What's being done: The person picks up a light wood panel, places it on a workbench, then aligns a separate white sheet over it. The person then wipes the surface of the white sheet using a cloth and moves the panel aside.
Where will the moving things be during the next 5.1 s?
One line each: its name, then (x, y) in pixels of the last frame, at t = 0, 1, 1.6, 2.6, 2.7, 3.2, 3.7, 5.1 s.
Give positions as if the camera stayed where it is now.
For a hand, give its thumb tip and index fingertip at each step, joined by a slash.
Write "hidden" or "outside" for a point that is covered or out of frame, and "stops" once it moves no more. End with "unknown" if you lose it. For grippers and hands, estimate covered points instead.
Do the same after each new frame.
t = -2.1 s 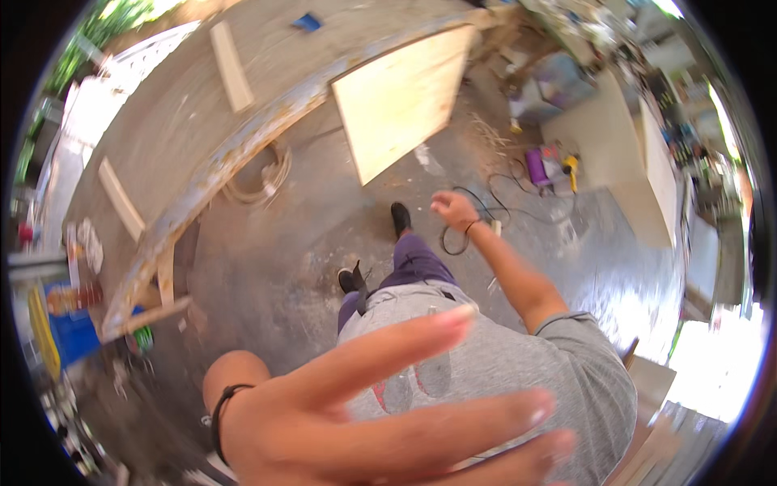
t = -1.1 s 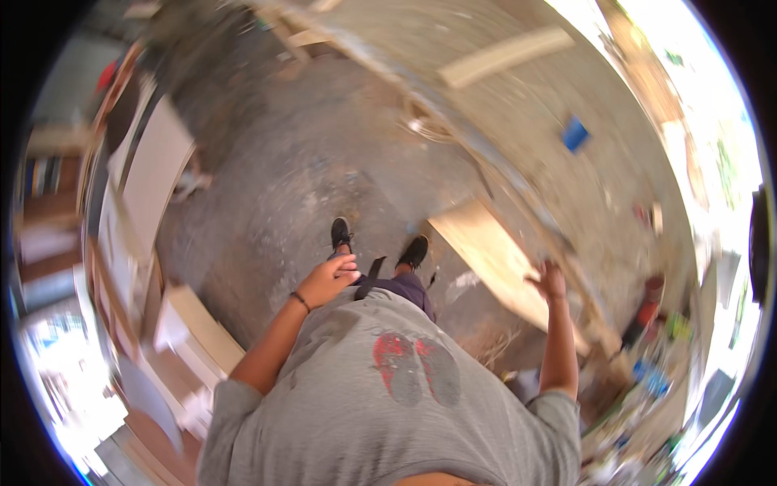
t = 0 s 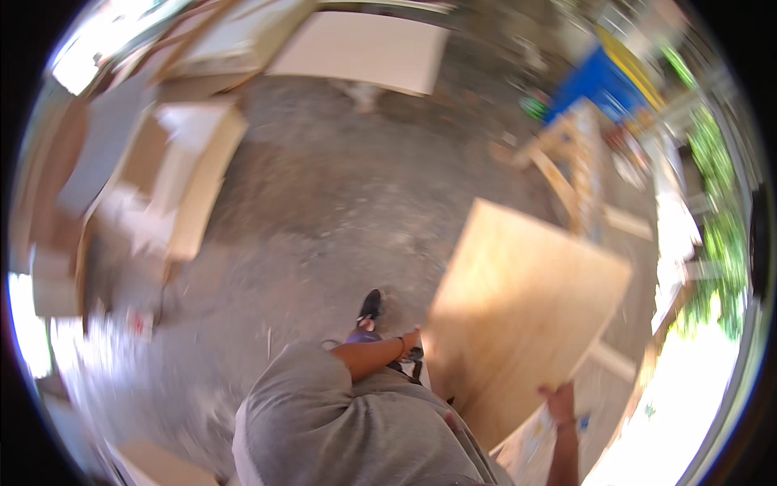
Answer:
light plywood panel: (516, 316) (599, 328) (609, 351) (621, 341) (621, 337) (611, 322) (620, 308) (621, 293)
left hand: (421, 318)/(428, 337) (468, 284)/(483, 301) (524, 286)/(531, 299) (535, 283)/(538, 287) (539, 277)/(544, 281) (537, 266)/(541, 272) (576, 227)/(564, 213) (522, 208)/(516, 187)
right hand: (535, 385)/(540, 368) (589, 447)/(597, 433) (583, 429)/(583, 419) (611, 409)/(599, 402) (613, 401)/(599, 394) (598, 377)/(584, 385) (585, 396)/(576, 397) (588, 392)/(587, 406)

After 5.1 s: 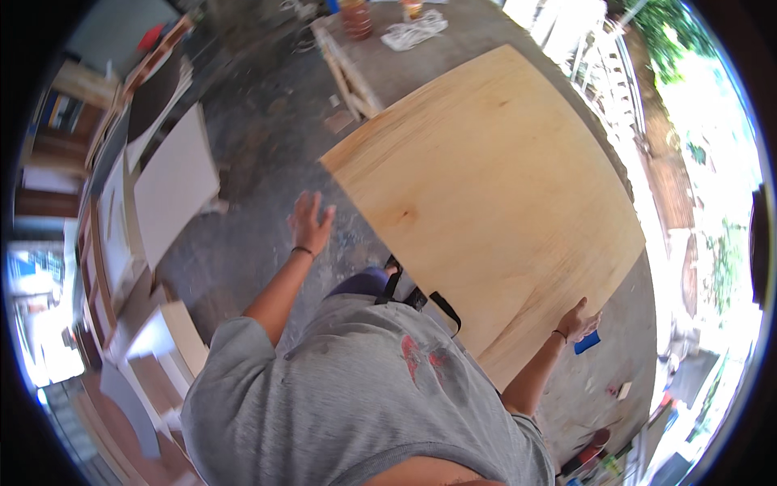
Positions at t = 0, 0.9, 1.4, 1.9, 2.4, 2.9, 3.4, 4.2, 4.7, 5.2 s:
light plywood panel: (492, 213) (137, 118) stops
laminate sheet, white with a dark brown side: (154, 94) (154, 94) (154, 94) (154, 94) (154, 94) (154, 94) (148, 100) (139, 92) (134, 117) (130, 189)
left hand: (330, 216)/(313, 200) (242, 257)/(263, 265) (277, 289)/(290, 299) (236, 200)/(259, 203) (222, 179)/(244, 174) (235, 145)/(253, 144) (237, 142)/(254, 142) (219, 134)/(235, 130) (166, 179)/(174, 175) (167, 241)/(168, 244)
right hand: (583, 295)/(596, 306) (270, 185)/(272, 183) (248, 114)/(249, 112) (178, 93)/(180, 95) (186, 68)/(198, 70) (187, 83)/(197, 85) (169, 76)/(168, 78) (133, 57)/(134, 61) (109, 80)/(111, 87) (107, 133)/(110, 141)

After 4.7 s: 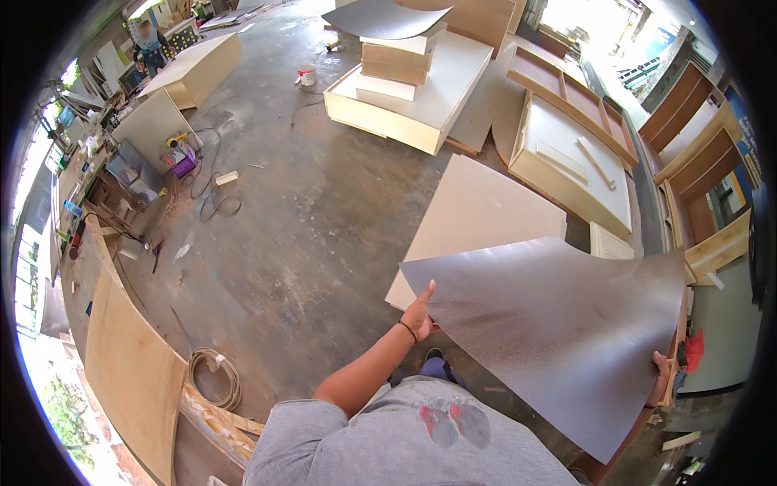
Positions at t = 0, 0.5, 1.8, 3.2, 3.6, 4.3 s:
laminate sheet, white with a dark brown side: (565, 328) (482, 240) (417, 40) (417, 32) (376, 22) (301, 72)
left hand: (431, 285)/(442, 294) (362, 221)/(369, 218) (341, 52)/(344, 50) (358, 37)/(357, 38) (322, 31)/(319, 32) (211, 161)/(213, 158)
right hand: (663, 347)/(653, 337) (594, 273)/(583, 266) (482, 1)/(477, 10) (465, 0)/(456, 6) outside (322, 17)/(314, 15)

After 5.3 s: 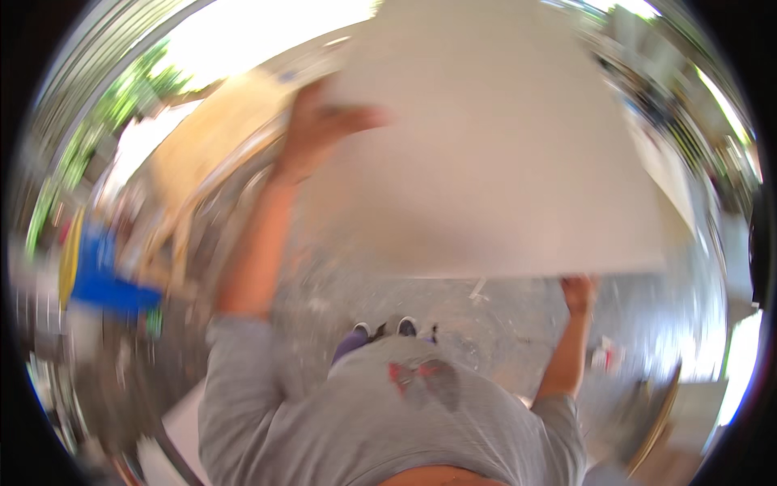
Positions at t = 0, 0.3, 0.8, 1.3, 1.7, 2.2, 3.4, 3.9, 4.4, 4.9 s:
laminate sheet, white with a dark brown side: (480, 152) (530, 187) (499, 124) (468, 72) (386, 99) (373, 140) (418, 137) (426, 104) (462, 104) (460, 90)
left hand: (373, 119)/(365, 90) (508, 118)/(509, 96) unknown
right hand: (595, 269)/(577, 260) (489, 255)/(468, 254) (471, 294)/(449, 296) (530, 265)/(524, 250) (547, 231)/(552, 216) (601, 193)/(614, 173) (514, 54)/(516, 32) (507, 36)/(515, 21) (611, 13)/(621, 11) unknown

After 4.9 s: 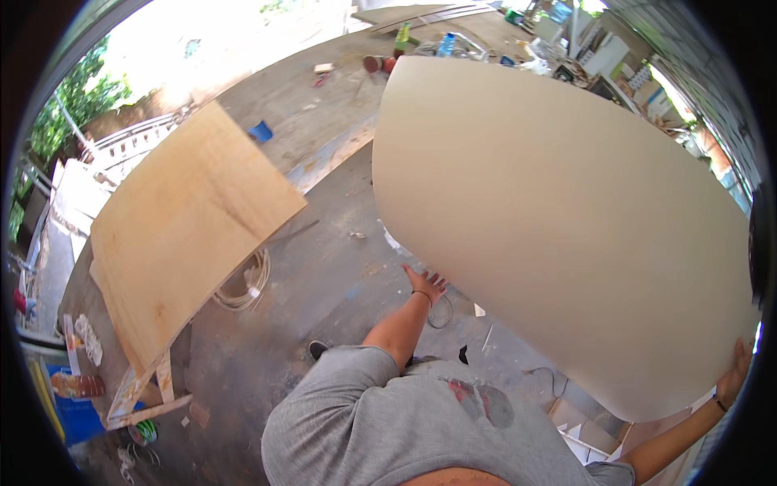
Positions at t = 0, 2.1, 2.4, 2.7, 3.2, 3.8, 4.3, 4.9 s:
laminate sheet, white with a dark brown side: (565, 225) (542, 168) (512, 134) (525, 154) (463, 165) (296, 146) (213, 188) (187, 183)
left hand: (401, 263)/(428, 272) (350, 242)/(368, 233) (321, 225)/(328, 217) (289, 249)/(293, 245) (269, 291)/(269, 295) (228, 330)/(230, 336) (211, 362)/(213, 371) (159, 342)/(163, 354)

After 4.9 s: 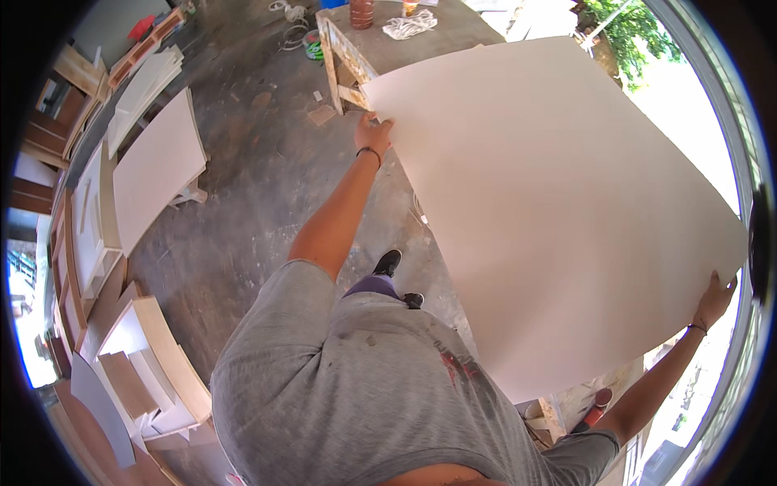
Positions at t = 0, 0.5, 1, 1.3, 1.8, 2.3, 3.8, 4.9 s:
laminate sheet, white with a dark brown side: (552, 213) (535, 162) (530, 167) (529, 166) (529, 167) (529, 163) (530, 163) (544, 220)
left hand: (394, 120)/(380, 117) (388, 109)/(373, 110) (389, 114)/(375, 113) (389, 114)/(374, 113) (390, 115)/(376, 115) (389, 116)/(374, 114) (391, 117)/(378, 115) (433, 187)/(415, 188)
right hand: (718, 269)/(731, 270) (712, 202)/(724, 200) (708, 209)/(717, 210) (707, 212)/(718, 211) (706, 210)/(718, 210) (706, 212)/(718, 212) (708, 221)/(719, 220) (691, 213)/(705, 213)

